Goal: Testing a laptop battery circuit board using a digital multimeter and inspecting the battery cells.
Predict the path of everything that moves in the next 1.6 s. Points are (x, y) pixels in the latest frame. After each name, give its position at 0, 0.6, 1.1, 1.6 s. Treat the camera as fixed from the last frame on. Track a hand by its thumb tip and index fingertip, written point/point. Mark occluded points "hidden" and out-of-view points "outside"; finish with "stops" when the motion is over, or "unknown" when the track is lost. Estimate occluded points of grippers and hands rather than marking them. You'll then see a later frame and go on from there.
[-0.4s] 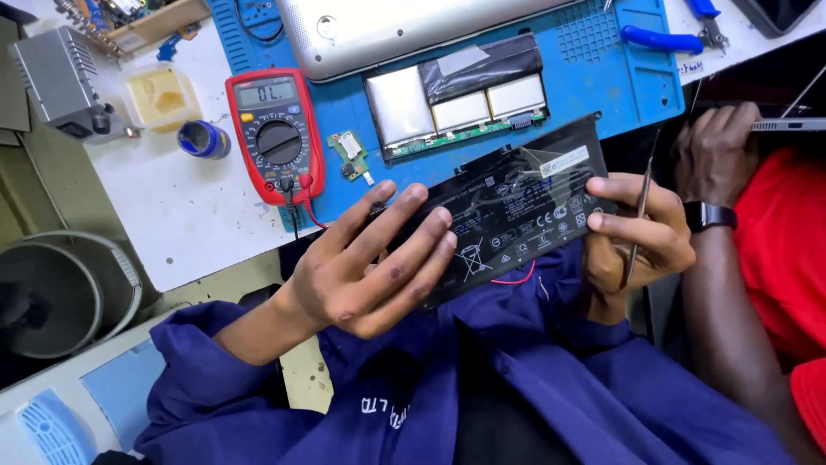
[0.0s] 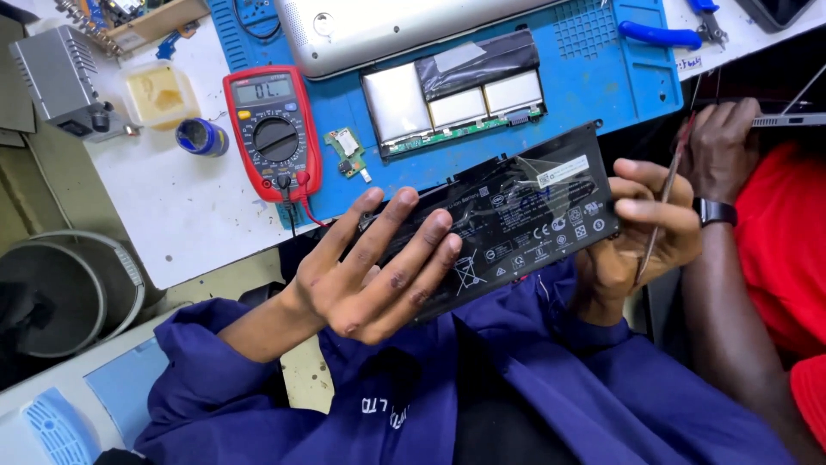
black laptop battery: (497, 227) (502, 238) (493, 245) (469, 254)
metal pry tool: (658, 217) (602, 204) (625, 234) (622, 260)
left hand: (446, 254)/(459, 237) (459, 267)/(483, 246) (458, 280)/(464, 245) (438, 273)/(438, 254)
right hand: (586, 219)/(627, 211) (560, 214)/(549, 196) (570, 233)/(563, 222) (539, 271)/(540, 244)

